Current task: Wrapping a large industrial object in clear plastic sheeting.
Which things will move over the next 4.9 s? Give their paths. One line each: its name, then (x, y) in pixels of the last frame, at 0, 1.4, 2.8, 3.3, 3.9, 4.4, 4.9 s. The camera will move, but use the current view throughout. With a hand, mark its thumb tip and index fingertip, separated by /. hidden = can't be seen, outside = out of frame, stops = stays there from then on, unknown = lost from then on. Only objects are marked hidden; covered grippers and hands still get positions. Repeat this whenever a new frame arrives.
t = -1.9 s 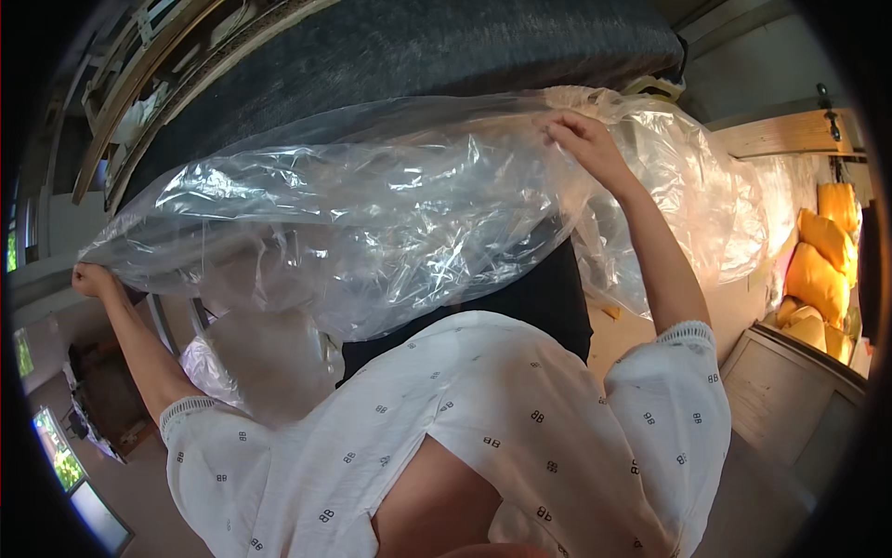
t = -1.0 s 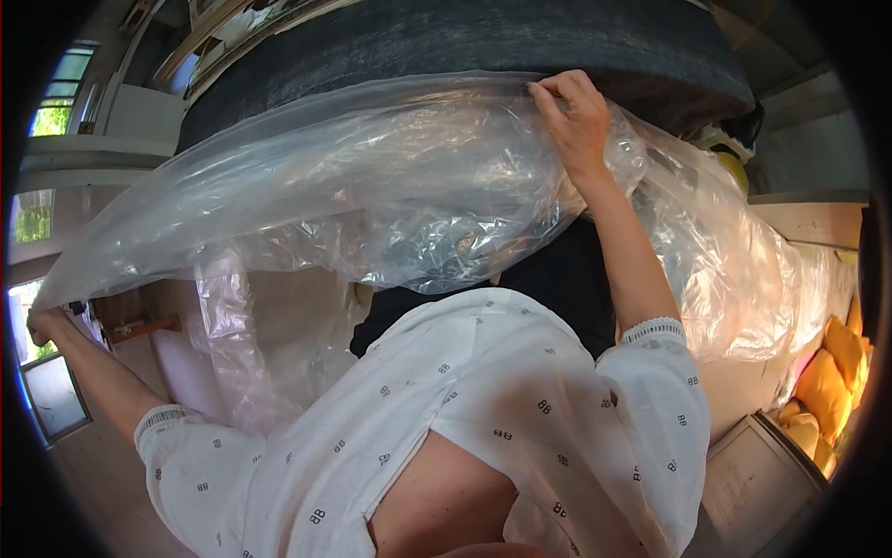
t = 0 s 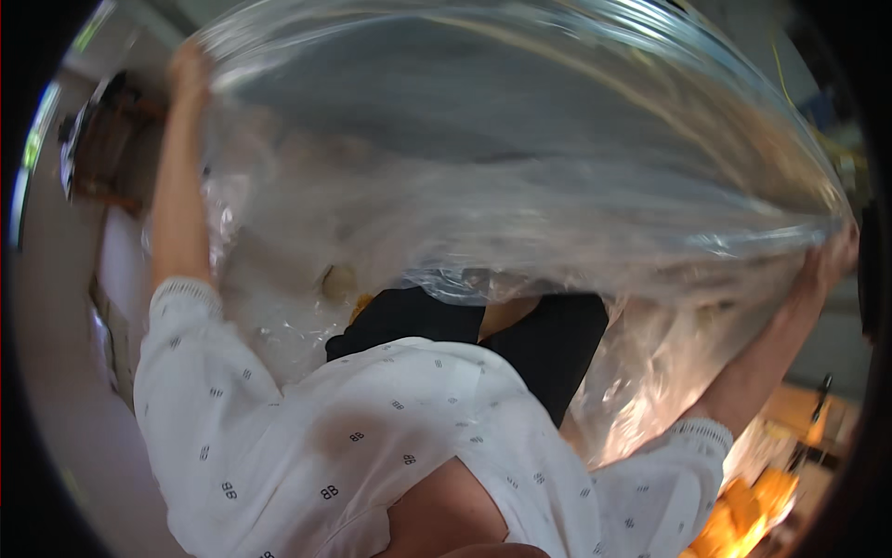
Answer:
large clear plastic sheeting: (502, 160) (554, 183) (609, 276) (655, 311) (584, 220) (519, 194) (545, 207)
left hand: (213, 37)/(217, 40) (297, 8)/(303, 12) (588, 102)/(581, 97) (289, 44)/(279, 45) (265, 58)/(261, 60) (345, 32)/(339, 36) (343, 11)/(338, 15)
right hand: (841, 216)/(841, 215) (770, 199)/(767, 213) (619, 454)/(624, 456) (799, 360)/(796, 370) (749, 230)/(769, 223) (764, 241)/(759, 246) (445, 236)/(458, 201)

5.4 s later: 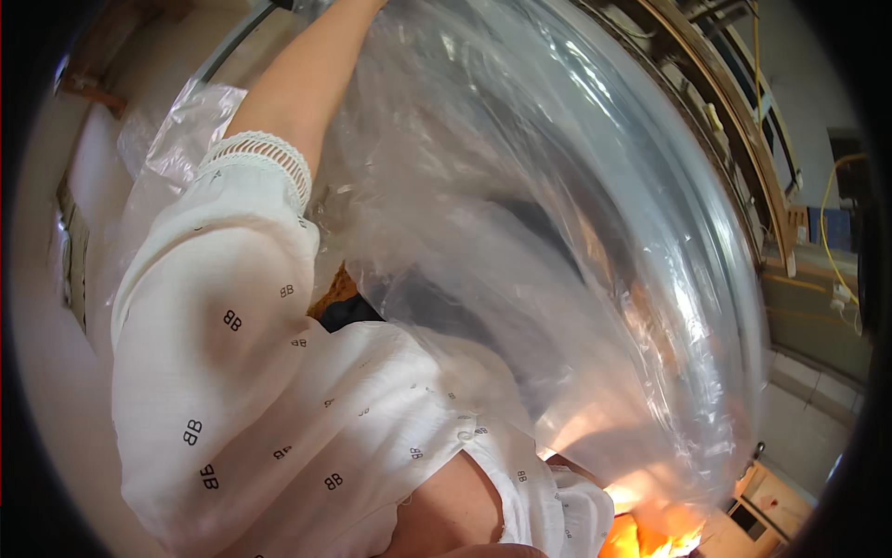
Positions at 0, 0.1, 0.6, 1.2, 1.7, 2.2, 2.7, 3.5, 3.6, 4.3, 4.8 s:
large clear plastic sheeting: (551, 244) (566, 258) (591, 286) (574, 244) (577, 240) (578, 236) (602, 216) (569, 186) (569, 185) (576, 186) (617, 255)
left hand: outside outside outside outside outside outside outside outside outside outside (698, 113)/(697, 88)
right hand: (631, 382)/(618, 375) (655, 416)/(648, 405) (718, 532)/(723, 526) (709, 333)/(720, 334) (724, 311)/(720, 309) (722, 292)/(720, 296) (788, 288)/(786, 281) (755, 250)/(754, 255) (755, 250)/(756, 262) (758, 260)/(746, 263) (739, 311)/(738, 317)

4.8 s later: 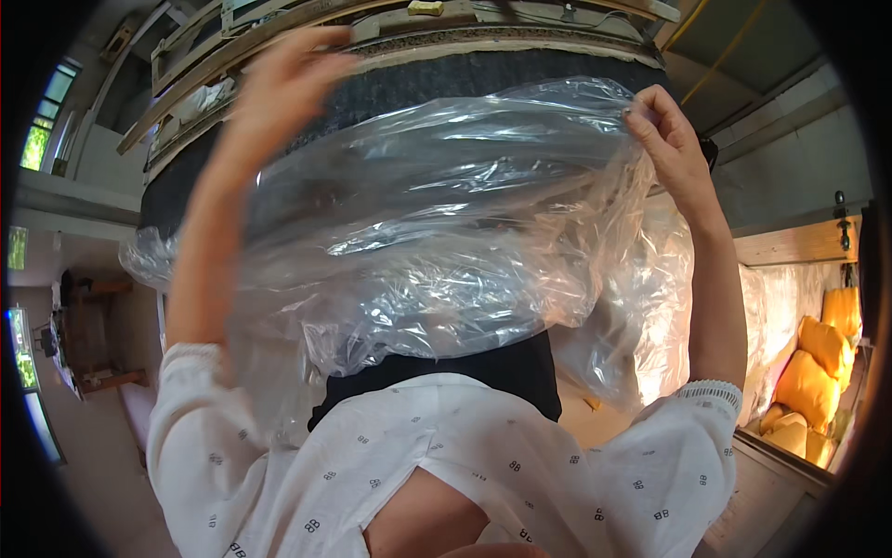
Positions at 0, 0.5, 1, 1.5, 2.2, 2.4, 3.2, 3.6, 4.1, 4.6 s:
large clear plastic sheeting: (425, 230) (514, 255) (556, 219) (473, 206) (372, 226) (358, 232) (314, 242) (426, 248) (403, 240) (397, 227)
left hand: (328, 61)/(324, 39) (398, 122)/(392, 118) (177, 199)/(179, 203) (152, 267)/(156, 270) (176, 176)/(176, 181) (181, 166)/(182, 172) (177, 161)/(177, 167) (171, 165)/(170, 167) (156, 216)/(153, 218) (153, 223)/(151, 223)
right hand: (628, 115)/(639, 121) (678, 333)/(678, 331) (814, 143)/(820, 133) (658, 114)/(668, 111) (661, 70)/(669, 66) (415, 59)/(414, 49) (630, 97)/(569, 45) (765, 199)/(754, 180) (662, 170)/(669, 171) (604, 64)/(611, 74)

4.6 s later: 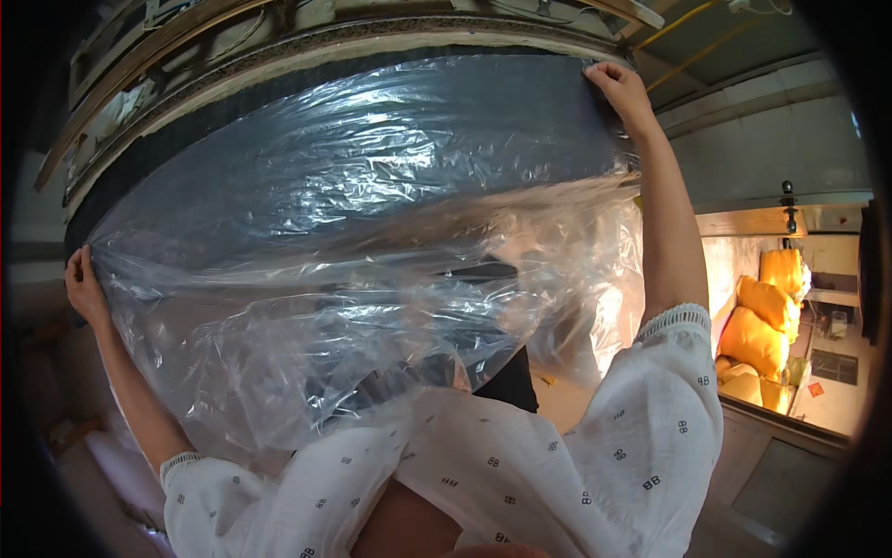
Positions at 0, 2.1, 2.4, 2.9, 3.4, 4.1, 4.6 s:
large clear plastic sheeting: (369, 244) (342, 218) (341, 232) (348, 260) (458, 261) (455, 242) (474, 214)
left hand: (83, 253)/(81, 252) (75, 180)/(82, 180) unknown
right hand: (585, 72)/(589, 80) (607, 27)/(607, 43) (580, 64)/(575, 67) (495, 100)/(491, 88) (530, 163)/(537, 118) (562, 277)/(569, 269) (747, 111)/(750, 110)

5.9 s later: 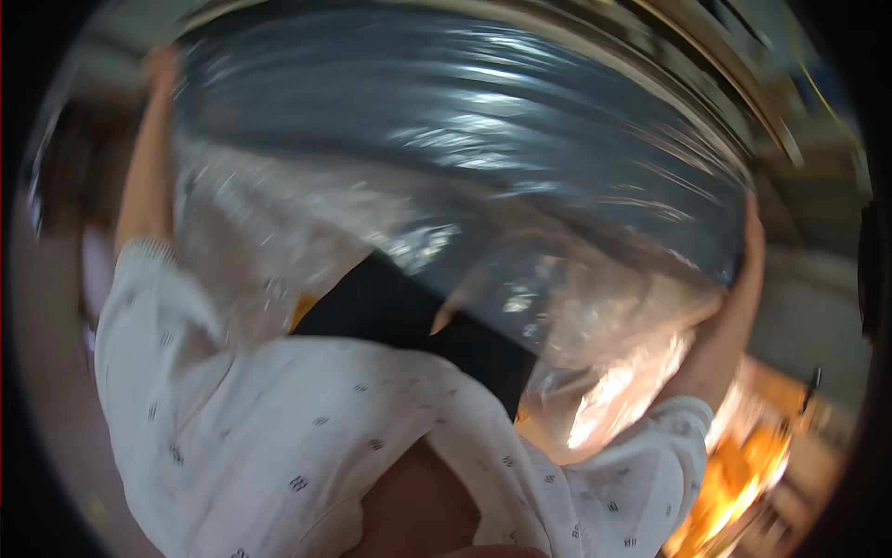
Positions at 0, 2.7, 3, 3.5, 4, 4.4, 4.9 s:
large clear plastic sheeting: (460, 195) (482, 215) (443, 181) (456, 222) (447, 223) (449, 233) (452, 189)
left hand: (172, 45)/(167, 48) (143, 65)/(139, 65) (144, 73)/(142, 72) (134, 79)/(132, 79) (63, 163)/(66, 157) (70, 211)/(75, 200) (87, 141)/(92, 134)
right hand: (748, 195)/(743, 197) (723, 287)/(734, 275) (731, 211)/(752, 210) (705, 221)/(701, 239) (685, 213)/(691, 224) (682, 185)/(682, 192) (761, 150)/(758, 138)

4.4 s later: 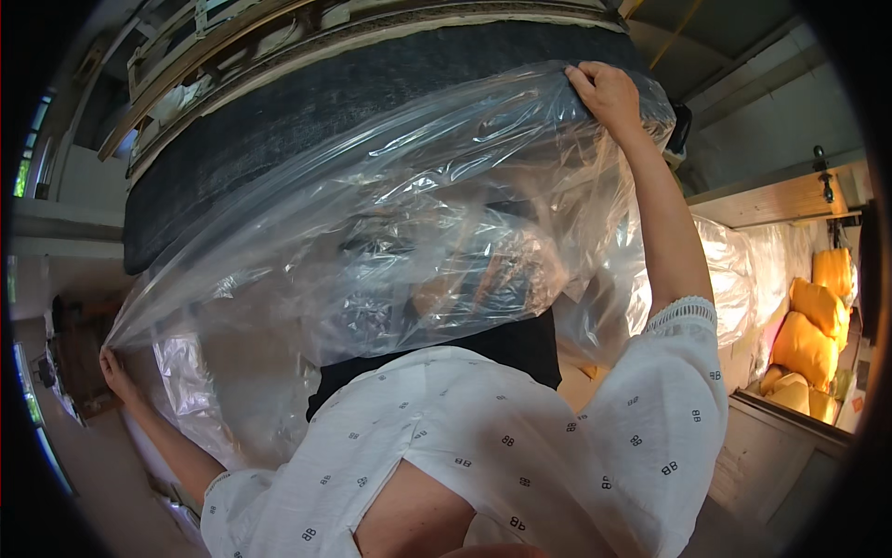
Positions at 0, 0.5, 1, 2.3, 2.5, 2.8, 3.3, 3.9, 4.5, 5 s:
large clear plastic sheeting: (404, 223) (382, 185) (343, 182) (411, 207) (409, 214) (416, 208) (440, 204) (484, 174) (434, 183) (423, 227)
left hand: (104, 353)/(106, 345) (98, 292)/(100, 286) (142, 166)/(143, 165) (99, 210)/(100, 209) (117, 209)/(113, 214) (288, 96)/(284, 85) (306, 72)/(297, 74) (295, 75)/(292, 82) (181, 229)/(178, 230) (264, 308)/(259, 305)
right hand: (571, 73)/(580, 80) outside (613, 19)/(615, 19) (689, 43)/(670, 44) (684, 207)/(678, 202) (575, 256)/(593, 226) (575, 231)/(592, 225) (687, 115)/(686, 113) (595, 69)/(601, 71) (587, 63)/(596, 63)

